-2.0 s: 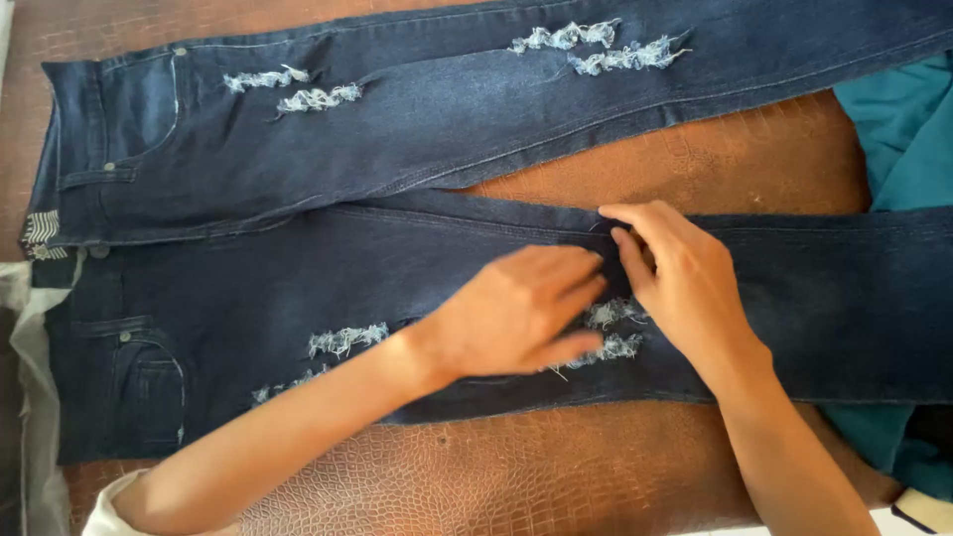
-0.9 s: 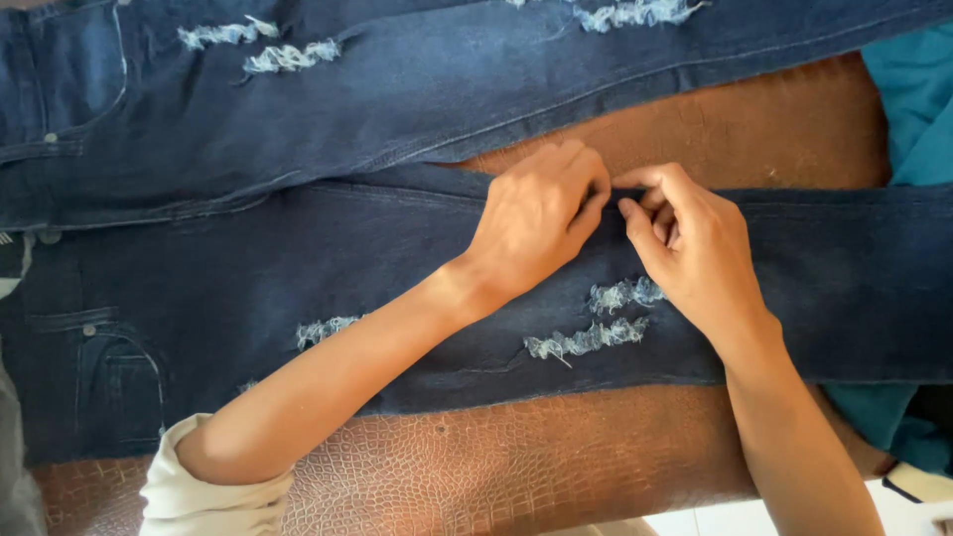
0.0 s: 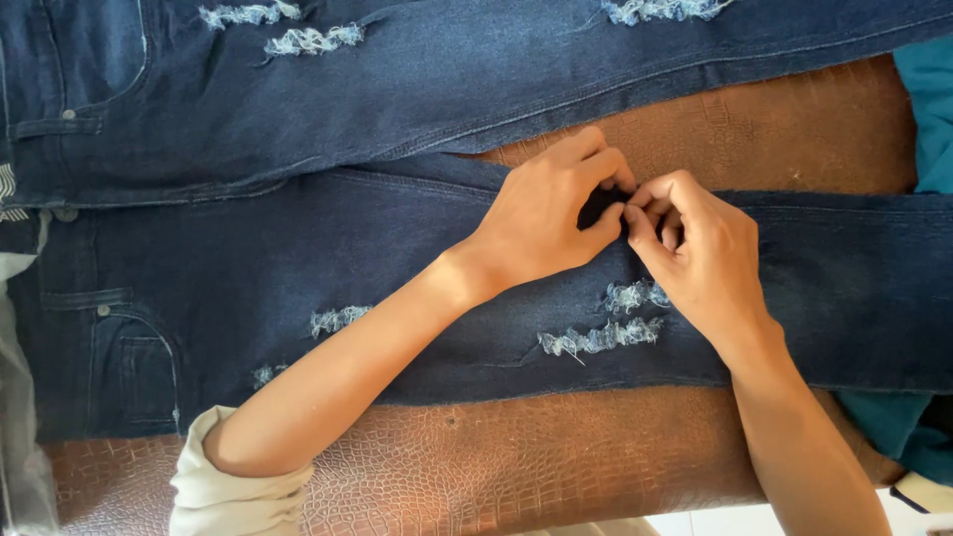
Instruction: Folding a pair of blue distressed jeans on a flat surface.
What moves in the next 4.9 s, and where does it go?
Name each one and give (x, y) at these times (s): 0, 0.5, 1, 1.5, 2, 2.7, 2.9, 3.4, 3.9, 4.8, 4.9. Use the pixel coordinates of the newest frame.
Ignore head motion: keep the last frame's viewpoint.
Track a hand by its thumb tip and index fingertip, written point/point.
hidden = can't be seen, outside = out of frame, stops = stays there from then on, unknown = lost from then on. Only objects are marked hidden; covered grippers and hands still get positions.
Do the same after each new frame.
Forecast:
left hand: (620, 209)/(616, 191) (620, 197)/(615, 195) (622, 201)/(608, 193) (619, 192)/(603, 187) (602, 196)/(615, 181) (597, 180)/(590, 179) (593, 177)/(593, 171) (604, 199)/(602, 187) (596, 216)/(614, 169) (588, 315)/(624, 240) (585, 311)/(622, 236)
right hand: (627, 208)/(638, 205) (642, 209)/(645, 208) (628, 218)/(634, 202) (628, 219)/(628, 200) (650, 193)/(656, 195) (650, 186)/(642, 184) (644, 198)/(642, 187) (650, 200)/(658, 185) (617, 230)/(629, 217) outside outside

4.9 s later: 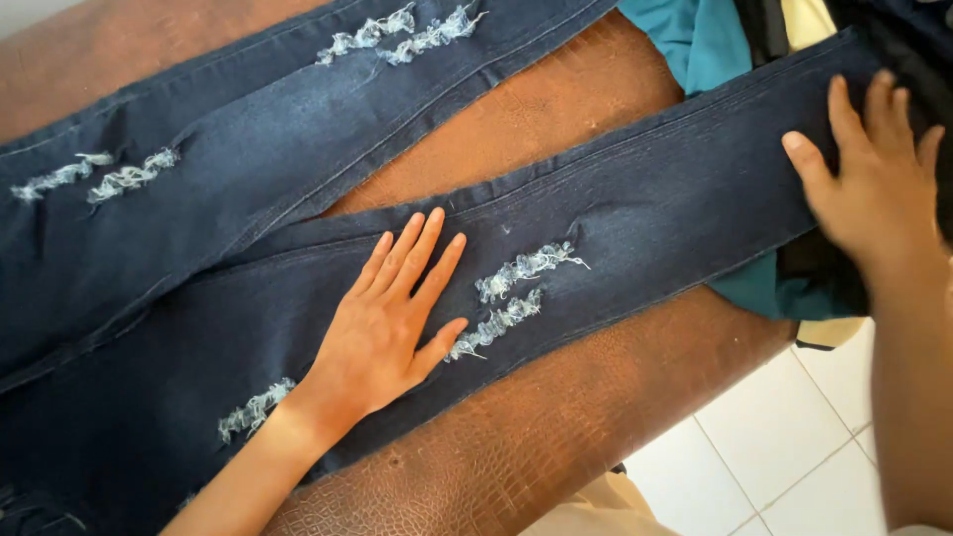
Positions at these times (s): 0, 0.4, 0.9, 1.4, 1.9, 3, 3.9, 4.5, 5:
left hand: (464, 319)/(463, 241) (532, 349)/(537, 259) (536, 347)/(536, 262) (559, 248)/(574, 223) (563, 244)/(560, 229) (568, 257)/(571, 225) (564, 253)/(564, 229) (564, 255)/(563, 234) (567, 258)/(572, 227)
right hand: (795, 139)/(839, 82) (528, 322)/(514, 283) (655, 230)/(662, 182) (606, 274)/(609, 208) (563, 271)/(576, 193) (726, 165)/(773, 98) (847, 57)/(889, 23) (888, 22)/(907, 32) (905, 48)/(938, 9)

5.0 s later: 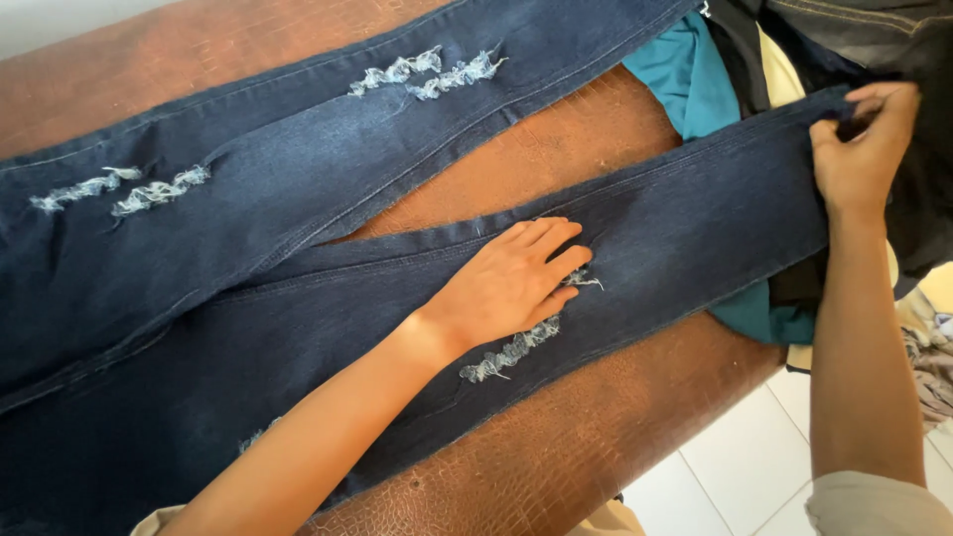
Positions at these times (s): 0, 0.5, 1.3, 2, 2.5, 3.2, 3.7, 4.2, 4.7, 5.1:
left hand: (577, 291)/(581, 262) (573, 290)/(589, 252) (576, 288)/(590, 254) (572, 292)/(580, 238) (573, 292)/(580, 240) (570, 290)/(575, 241) stops
right hand: (835, 126)/(857, 98) (692, 194)/(666, 145) (809, 127)/(834, 103) (696, 221)/(703, 167) (766, 181)/(802, 137) (763, 176)/(797, 132) (758, 179)/(791, 134) (757, 180)/(792, 136) (759, 182)/(792, 139) (741, 185)/(781, 140)

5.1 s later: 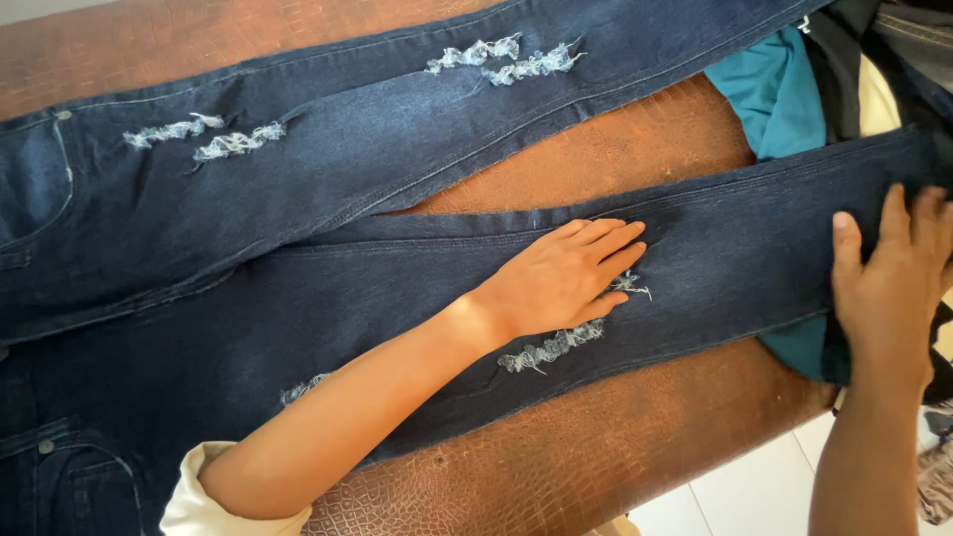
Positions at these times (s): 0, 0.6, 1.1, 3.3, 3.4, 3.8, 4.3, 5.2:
left hand: (624, 301)/(640, 250) (622, 301)/(638, 250) (624, 299)/(637, 250) (372, 437)/(329, 355) (265, 459)/(166, 388) (119, 481)/outside (293, 428)/(195, 364) (260, 235)/(180, 161)
right hand: (831, 222)/(885, 182) (729, 230)/(748, 174) (805, 217)/(839, 174) (498, 384)/(477, 313) unknown

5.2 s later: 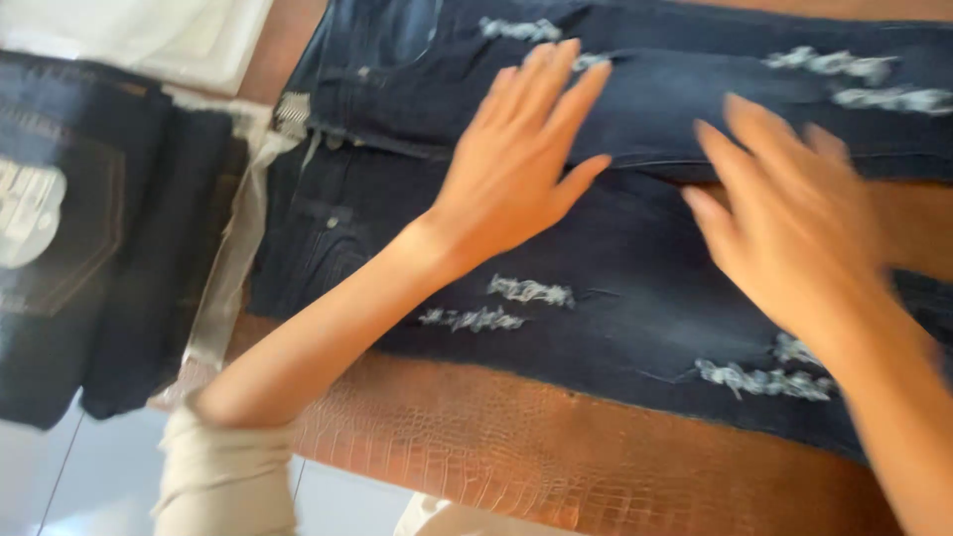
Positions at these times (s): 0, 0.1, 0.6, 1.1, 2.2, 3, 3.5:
left hand: (605, 158)/(602, 71) (638, 139)/(653, 54) (636, 136)/(643, 66) (545, 90)/(522, 19) (685, 88)/(690, 10) (644, 88)/(630, 11) (463, 50)/outside
right hand: (699, 200)/(706, 129) (645, 147)/(655, 80) (932, 97)/outside outside outside (835, 69)/(879, 16) (898, 97)/(934, 53)

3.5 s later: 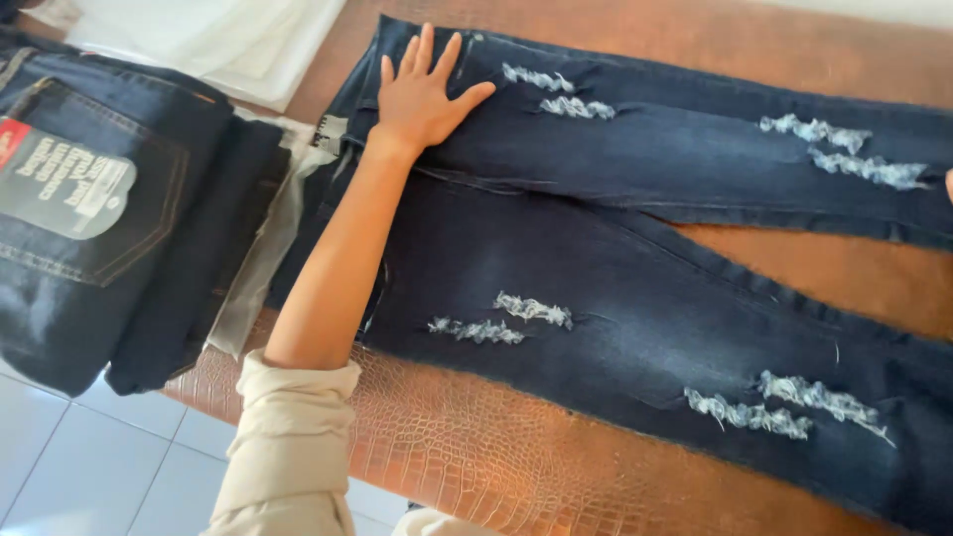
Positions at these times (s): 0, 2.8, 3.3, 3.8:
blue distressed jeans: (633, 226) (674, 264) (667, 204) (662, 165)
left hand: (489, 91)/(458, 38) (406, 221)/(407, 249) unknown

